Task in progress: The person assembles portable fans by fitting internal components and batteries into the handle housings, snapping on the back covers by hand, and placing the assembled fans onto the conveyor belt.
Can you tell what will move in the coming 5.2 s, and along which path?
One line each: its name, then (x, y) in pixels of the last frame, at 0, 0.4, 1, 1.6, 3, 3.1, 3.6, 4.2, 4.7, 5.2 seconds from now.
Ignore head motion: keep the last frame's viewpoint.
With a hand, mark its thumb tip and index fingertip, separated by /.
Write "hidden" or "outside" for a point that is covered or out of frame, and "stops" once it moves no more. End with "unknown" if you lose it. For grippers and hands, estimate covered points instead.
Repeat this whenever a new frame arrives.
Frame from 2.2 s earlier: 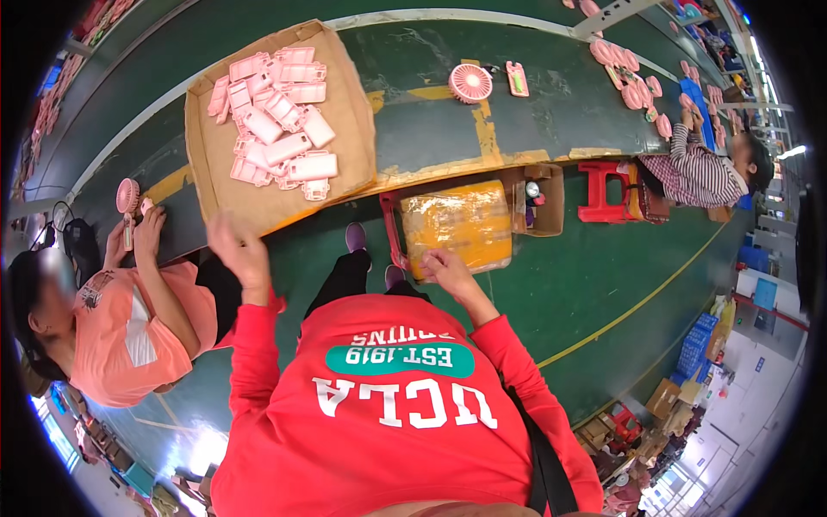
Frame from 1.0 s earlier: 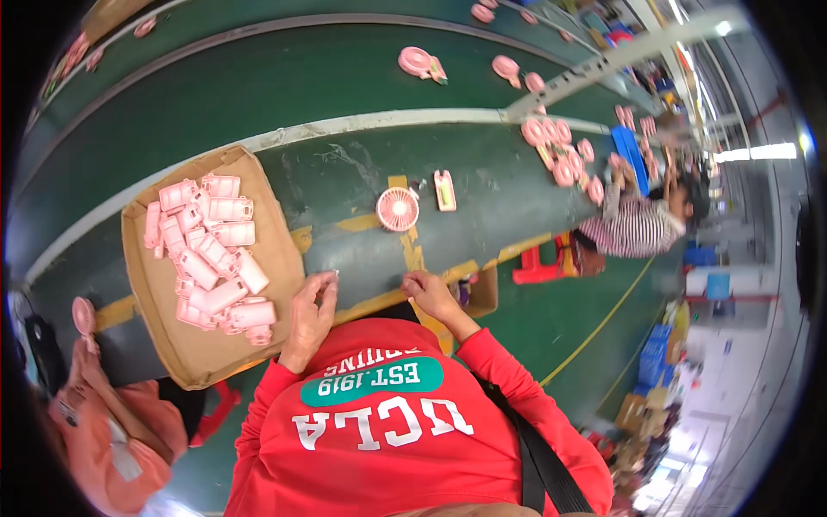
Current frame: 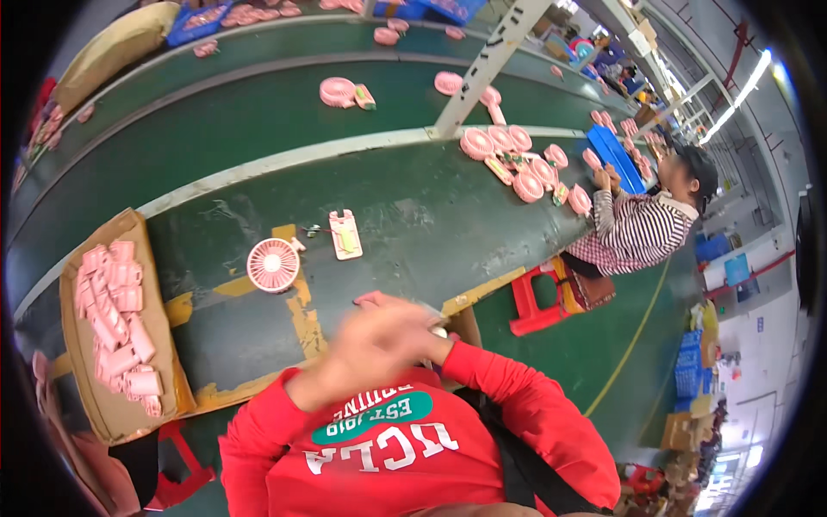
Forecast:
pink round fan head: (273, 264) (273, 264) (273, 264) (273, 264) (248, 322) (252, 318) (289, 298) (244, 282) stops
pink handle housing with battery: (345, 235) (345, 235) (345, 235) (345, 235) (357, 304) (347, 315) (346, 341) (333, 282) stops
left hand: (421, 338)/(429, 320) outside/(528, 499) outside (455, 507)/(473, 496) (259, 325)/(226, 286) (257, 318)/(228, 273) (298, 291)/(280, 254) (246, 281)/(217, 257) (489, 403)/(516, 380) (497, 417)/(482, 412)
right hand: (364, 304)/(357, 301) (379, 352)/(378, 353) (460, 341)/(460, 334) (362, 358)/(364, 353) (338, 287)/(342, 302) (328, 302)/(333, 316) (332, 338)/(323, 332) (334, 288)/(343, 274) (544, 448)/(523, 449) (563, 457)/(537, 454)

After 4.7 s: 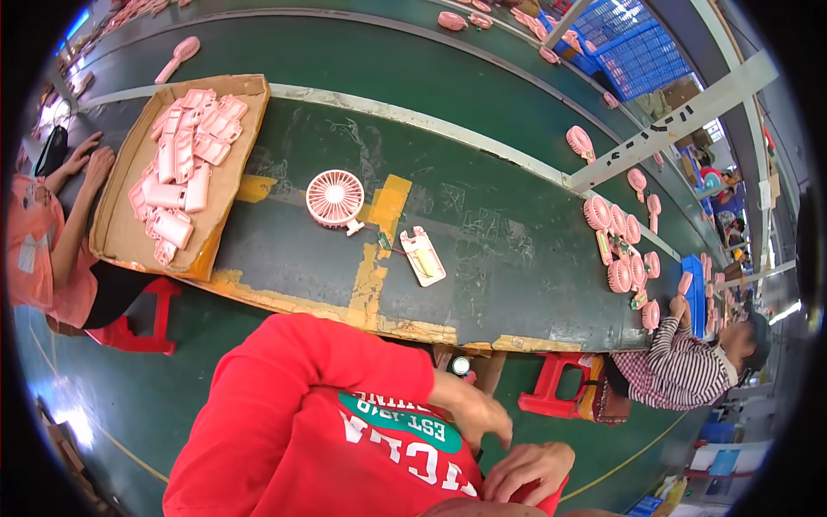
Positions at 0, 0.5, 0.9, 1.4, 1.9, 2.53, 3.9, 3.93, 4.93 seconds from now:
black waist bag: hidden (509, 493) (487, 489) (572, 432) (604, 401) (604, 311) (580, 301) (581, 300) (570, 301)
left hand: (480, 449)/(517, 441) (475, 465)/(462, 454) (524, 487)/(507, 480) (608, 391)/(632, 348) (539, 437)/(533, 432) (557, 350)/(546, 344) (563, 225)/(548, 221) (568, 227)/(550, 221) (560, 238)/(557, 228)
right hand: (516, 515)/(495, 506) outside outside unknown

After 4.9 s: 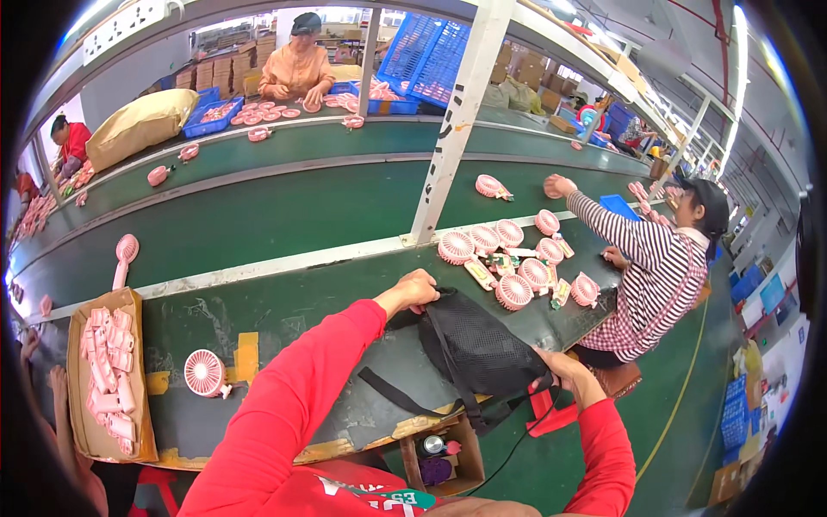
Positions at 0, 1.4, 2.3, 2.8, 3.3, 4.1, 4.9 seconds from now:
pink round fan head: (204, 372) (204, 372) (204, 372) (214, 384) (229, 392) (266, 374) (282, 365)
pink handle housing with battery: (287, 391) (287, 391) (287, 391) (292, 397) (275, 438) (299, 434) (295, 425)
black waist bag: (481, 346) (476, 340) (449, 340) stops
left hand: (437, 297)/(435, 287) (407, 294)/(416, 284) (204, 385)/(184, 369) (220, 390)/(200, 370) (224, 389)/(214, 359) (278, 422)/(275, 407) (280, 415)/(275, 411)
right hand: (534, 347)/(522, 365) (496, 402)/(521, 388) (315, 381)/(320, 367) (283, 392)/(291, 388) (270, 438)/(261, 427) (295, 415)/(291, 407) (298, 393)/(295, 399)

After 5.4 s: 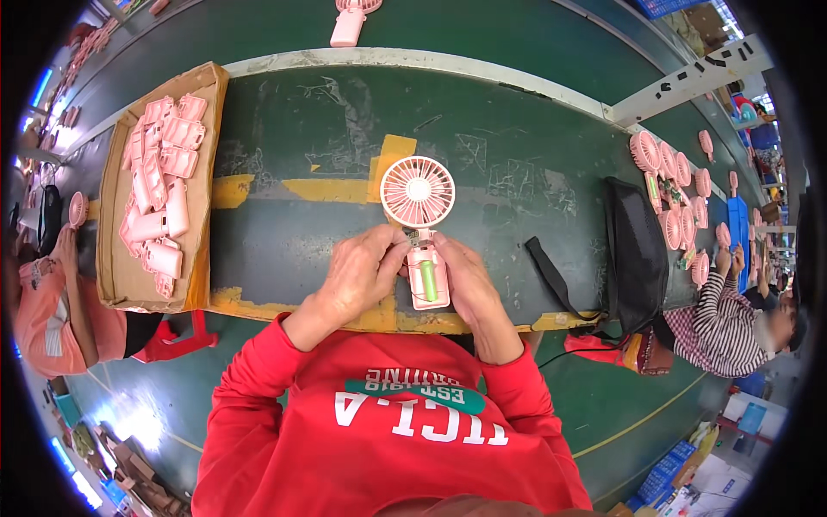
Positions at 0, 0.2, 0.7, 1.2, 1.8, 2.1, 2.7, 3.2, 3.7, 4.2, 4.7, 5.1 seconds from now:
pink round fan head: (417, 191) (415, 192) (415, 189) (427, 198) (422, 193) (428, 196) (429, 191) (425, 183) (420, 164) (419, 184) (445, 164) (425, 173)
pink handle housing with battery: (428, 275) (425, 275) (426, 273) (434, 283) (433, 283) (439, 292) (439, 289) (435, 285) (443, 236) (433, 249) (452, 227) (434, 248)
left hand: (402, 247)/(397, 244) (401, 247)/(396, 244) (402, 246)/(399, 243) (415, 262)/(425, 239) (427, 275)/(437, 240) (434, 284)/(433, 259) (433, 271)/(431, 259) (450, 257)/(441, 248) (438, 212)/(434, 198) (429, 201)/(422, 194) (454, 197)/(442, 184) (423, 225)/(422, 218)
right hand: (439, 235)/(416, 241) (436, 237)/(415, 241) (434, 239)/(413, 239) (448, 240)/(431, 242) (445, 246)/(430, 239) (441, 267)/(434, 251) (443, 260)/(436, 241) (438, 250)/(433, 239) (440, 185)/(429, 193) (418, 231)/(415, 239) (443, 183)/(433, 192) (436, 198)/(424, 198)

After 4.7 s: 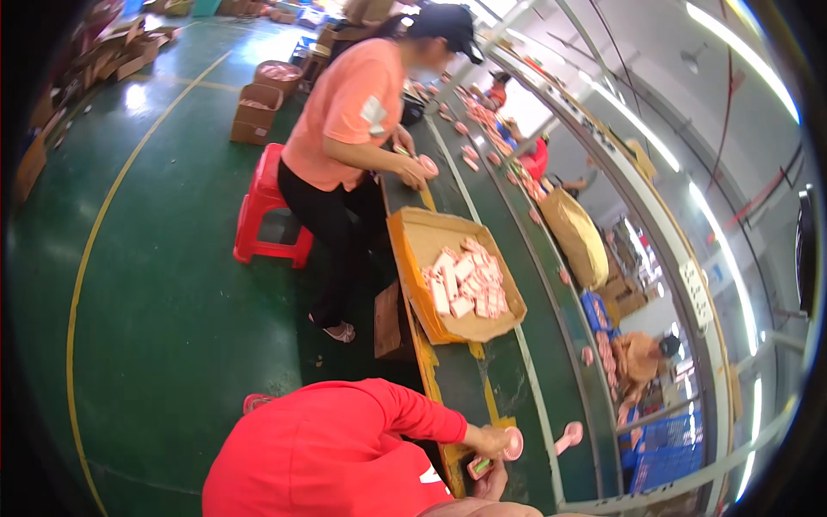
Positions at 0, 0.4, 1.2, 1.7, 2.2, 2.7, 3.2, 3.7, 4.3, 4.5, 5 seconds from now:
pink round fan head: (512, 443) (513, 434) (531, 424) (532, 424) (528, 426) (527, 422) (520, 424) (521, 429) (530, 428) (530, 430) (539, 427)
pink handle housing with battery: (481, 465) (481, 459) (500, 444) (501, 444) (496, 445) (495, 442) (490, 447) (489, 451) (498, 444) (498, 446) (507, 444)
pink handle back cover: hidden hidden hidden hidden hidden hidden (489, 299) (514, 323) (492, 413) (497, 420) (512, 439)
left hand: (496, 457)/(496, 449) (488, 450)/(489, 447) (473, 442)/(470, 439) (477, 446)/(480, 444) (471, 446)/(472, 442) (478, 428)/(477, 423) (473, 302)/(481, 299) (498, 329)/(500, 315) (456, 416)/(470, 401) (465, 427)/(470, 409) (477, 451)/(489, 425)
right hand: (500, 449)/(490, 448) (492, 450)/(485, 445) (491, 446)/(480, 441) (490, 446)/(481, 441) (489, 445)/(481, 441) (479, 443)/(479, 437) (479, 449)/(478, 441) stops

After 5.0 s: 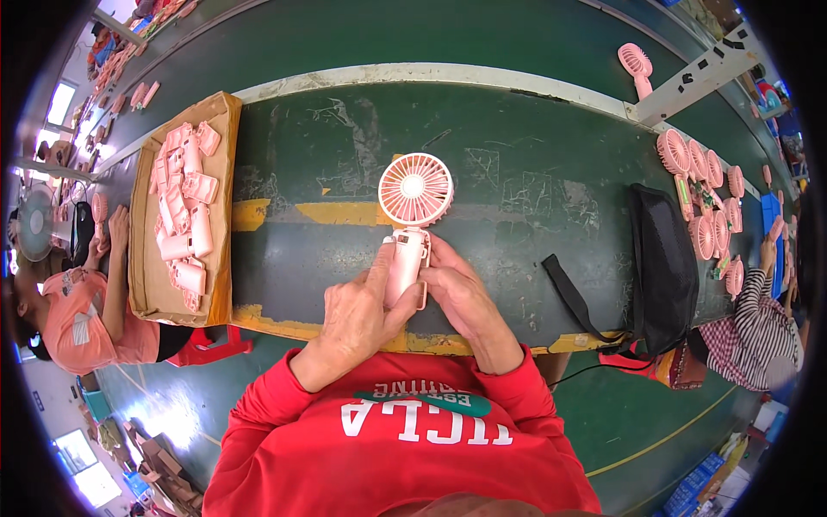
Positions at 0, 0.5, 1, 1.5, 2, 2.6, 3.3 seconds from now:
pink round fan head: (415, 189) (415, 189) (415, 196) (445, 208) (467, 164) outside outside
pink handle housing with battery: (415, 271) (412, 266) (409, 273) (409, 294) (414, 231) (367, 27) (403, 21)
pink handle back cover: (406, 265) (411, 263) (409, 270) (407, 291) (413, 228) (368, 25) (403, 19)
pink round fan head: (673, 151) (673, 151) (673, 151) (673, 151) (673, 151) (668, 151) (702, 145)
pink handle housing with battery: (684, 196) (684, 196) (684, 196) (684, 196) (684, 196) (664, 165) (622, 112)
left hand: (415, 292)/(385, 241) (415, 298)/(389, 248) (420, 301)/(393, 248) (428, 302)/(424, 295) (406, 236)/(414, 240) (373, 53)/(353, 34) (463, 83)/(442, 48)
right hand: (423, 270)/(409, 233) (422, 282)/(408, 234) (416, 260)/(409, 236) (430, 269)/(421, 240) (440, 255)/(437, 229) (654, 160)/(683, 137) (733, 156)/(713, 130)

